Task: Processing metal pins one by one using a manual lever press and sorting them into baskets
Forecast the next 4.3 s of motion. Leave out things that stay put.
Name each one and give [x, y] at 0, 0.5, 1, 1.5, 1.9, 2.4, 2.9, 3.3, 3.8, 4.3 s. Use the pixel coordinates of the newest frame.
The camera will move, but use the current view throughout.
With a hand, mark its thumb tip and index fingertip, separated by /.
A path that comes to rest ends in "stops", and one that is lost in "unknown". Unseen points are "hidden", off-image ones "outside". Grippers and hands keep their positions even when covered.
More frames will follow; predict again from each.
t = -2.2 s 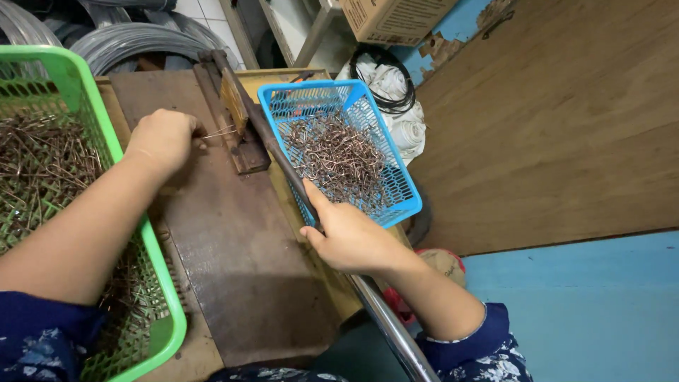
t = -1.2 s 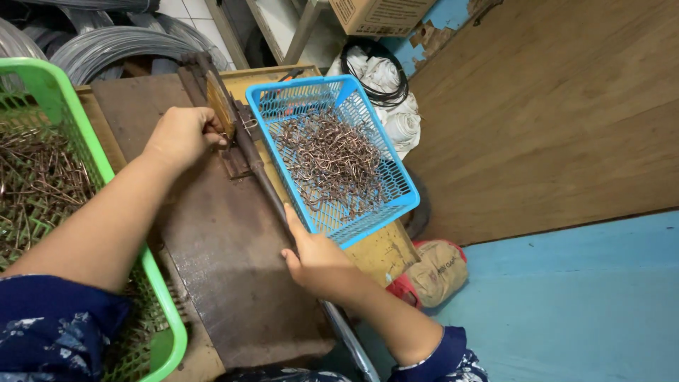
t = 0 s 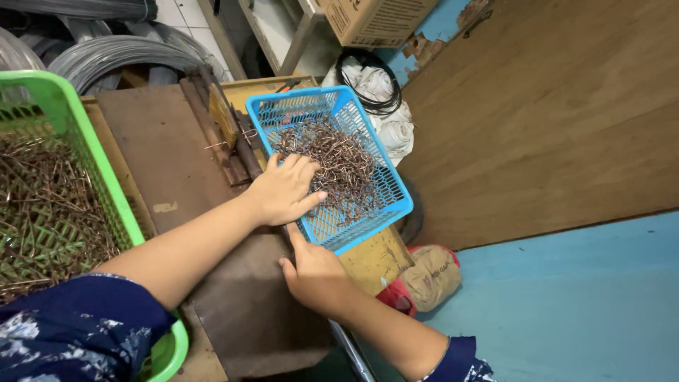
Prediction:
long steel press lever: [289, 236] [286, 241] [292, 244] [289, 242] [286, 236] [282, 233] [302, 220] [309, 205] [283, 239] [281, 234]
U-shaped copper pin: [229, 140] [229, 140] hidden hidden hidden [221, 154] [225, 159] [220, 193] hidden hidden
left hand: [324, 195]/[317, 167] [327, 207]/[321, 176] [325, 209]/[321, 182] [324, 209]/[321, 181] [251, 178]/[255, 178] [214, 152]/[216, 146] [216, 157]/[218, 157] [213, 186]/[205, 185] [211, 134]/[201, 111] [162, 213]/[163, 189]
right hand: [282, 262]/[289, 220] [286, 264]/[291, 225] [293, 258]/[297, 231] [290, 260]/[295, 233] [283, 263]/[290, 220] [284, 266]/[286, 217] [301, 250]/[296, 196] [309, 232]/[301, 178] [284, 264]/[286, 214] [285, 262]/[287, 215]

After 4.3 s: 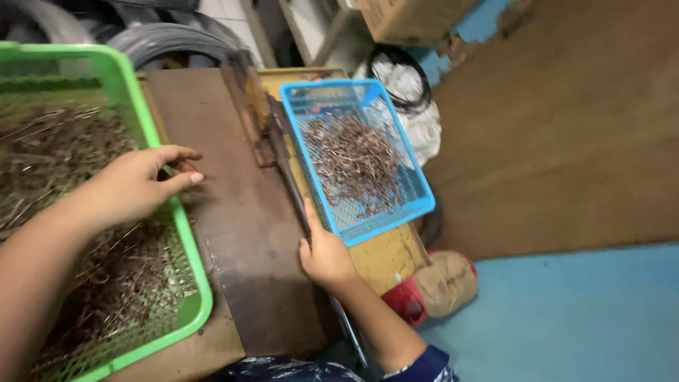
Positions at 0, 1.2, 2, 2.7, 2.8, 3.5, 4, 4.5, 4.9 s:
long steel press lever: [302, 215] [313, 206] stops
U-shaped copper pin: hidden hidden hidden hidden hidden hidden hidden [108, 178] [109, 156]
left hand: [199, 179]/[201, 159] [144, 222]/[127, 210] [122, 230]/[120, 238] [130, 282]/[111, 221] [127, 271]/[113, 223] [124, 200]/[114, 193] [68, 164]/[77, 157] [101, 187]/[85, 181] [100, 179]/[107, 165]

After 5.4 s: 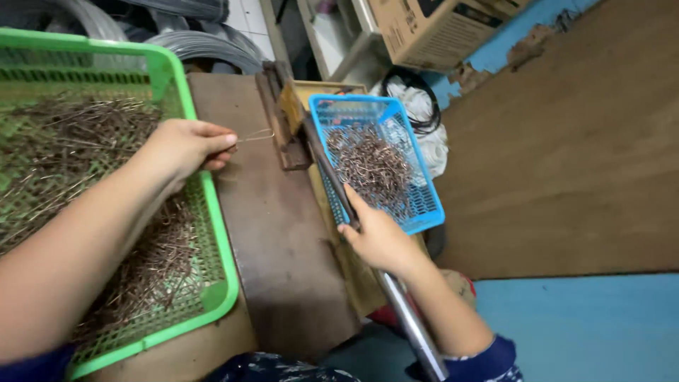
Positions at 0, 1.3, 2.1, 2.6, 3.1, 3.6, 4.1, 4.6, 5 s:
long steel press lever: [346, 204] [336, 211] [329, 219] [329, 225] [326, 227] [327, 228] [325, 227] [326, 217] [325, 220]
U-shaped copper pin: [254, 136] [292, 129] [295, 126] [295, 126] hidden hidden hidden hidden [288, 133]
left hand: [233, 140]/[231, 135] [277, 128]/[275, 130] [366, 201]/[363, 166] [367, 201]/[367, 170] [366, 204]/[368, 173] [357, 204]/[364, 178] [356, 204]/[361, 177] [292, 136]/[290, 119] [273, 133]/[268, 131]
right hand: [340, 231]/[343, 186] [333, 237]/[338, 196] [323, 237]/[331, 212] [321, 247]/[333, 214] [325, 245]/[330, 218] [324, 244]/[332, 223] [323, 243]/[329, 222] [319, 242]/[334, 205] [318, 244]/[330, 206]

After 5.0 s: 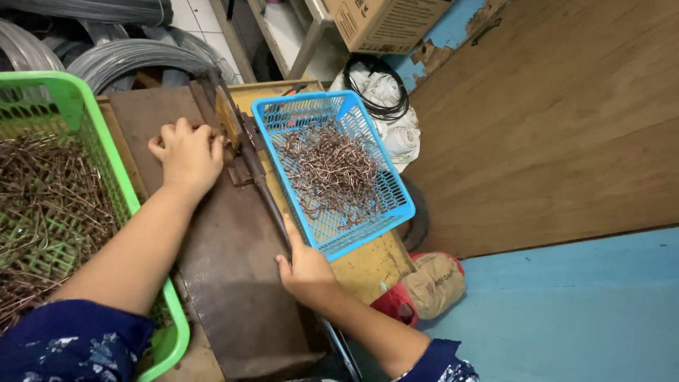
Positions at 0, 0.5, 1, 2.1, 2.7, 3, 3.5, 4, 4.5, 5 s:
U-shaped copper pin: [230, 143] [226, 142] [226, 147] [236, 202] hidden hidden hidden hidden hidden hidden
left hand: [217, 143]/[212, 142] [217, 144]/[212, 142] [216, 148]/[216, 144] [222, 196]/[218, 199] [201, 173]/[196, 169] [198, 215]/[197, 205] [114, 205]/[105, 184] [123, 239]/[66, 196] [122, 241]/[83, 208] [97, 232]/[78, 222]
right hand: [279, 260]/[287, 216] [281, 259]/[286, 216] [284, 261]/[287, 213] [289, 262]/[295, 210] [277, 265]/[285, 216] [279, 262]/[284, 216] [291, 250]/[298, 211] [287, 250]/[291, 213] stops

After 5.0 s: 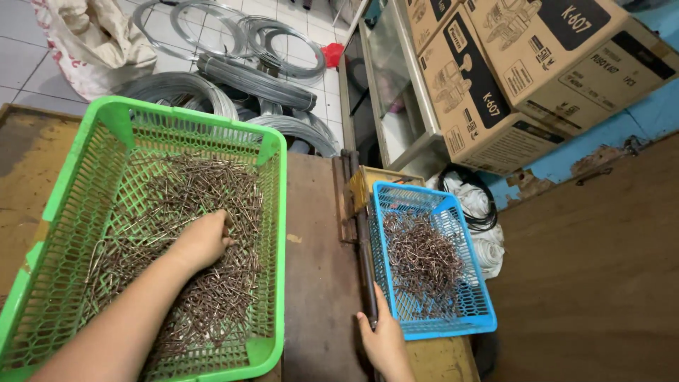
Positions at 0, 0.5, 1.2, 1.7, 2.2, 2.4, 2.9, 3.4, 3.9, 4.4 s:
long steel press lever: [370, 297] [370, 299] [370, 299] [370, 300] [369, 299] [368, 299] [369, 301] [370, 301] [374, 299] [400, 277]
U-shaped copper pin: hidden hidden hidden hidden hidden hidden hidden [249, 227] [321, 223] [339, 205]
left hand: [233, 245]/[226, 233] [220, 258]/[217, 241] [232, 242]/[236, 236] [245, 231]/[220, 232] [223, 217]/[225, 210] [215, 220]/[215, 206] [234, 225]/[237, 221] [241, 230]/[242, 225] [292, 229]/[297, 225] [314, 209]/[317, 205]
right hand: [361, 315]/[374, 284] [360, 316]/[374, 284] [361, 316]/[374, 283] [361, 316]/[374, 283] [359, 316]/[373, 283] [358, 315]/[373, 283] [361, 314]/[373, 284] [359, 320]/[377, 283] [364, 323]/[380, 279] [391, 302]/[399, 259]

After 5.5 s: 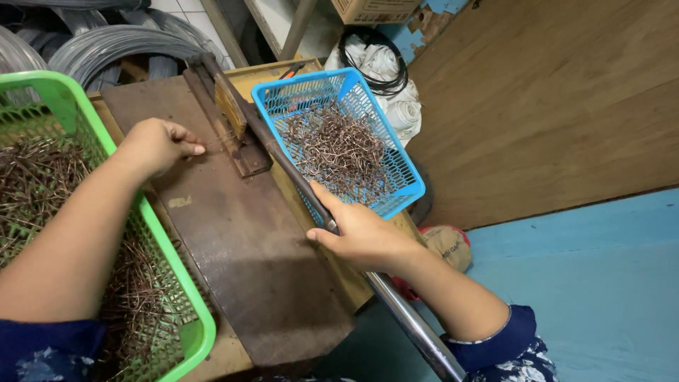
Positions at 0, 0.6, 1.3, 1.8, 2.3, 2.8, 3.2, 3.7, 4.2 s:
long steel press lever: [316, 205] [312, 212] [298, 219] [304, 226] [302, 229] [302, 227] [302, 229] [300, 227] [298, 219]
U-shaped copper pin: [213, 144] [238, 129] [242, 126] [242, 126] [242, 126] hidden hidden hidden hidden
left hand: [205, 151]/[201, 150] [226, 135]/[227, 127] [222, 146]/[206, 117] [342, 188]/[333, 157] [343, 194]/[335, 164] [338, 195]/[331, 171] [335, 194]/[332, 166] [334, 192]/[329, 165] [213, 138]/[200, 111]
right hand: [312, 233]/[310, 180] [308, 243]/[305, 190] [300, 248]/[300, 203] [297, 243]/[305, 213] [308, 254]/[307, 220] [300, 245]/[306, 217] [302, 243]/[309, 221] [300, 243]/[307, 220] [295, 251]/[303, 201]

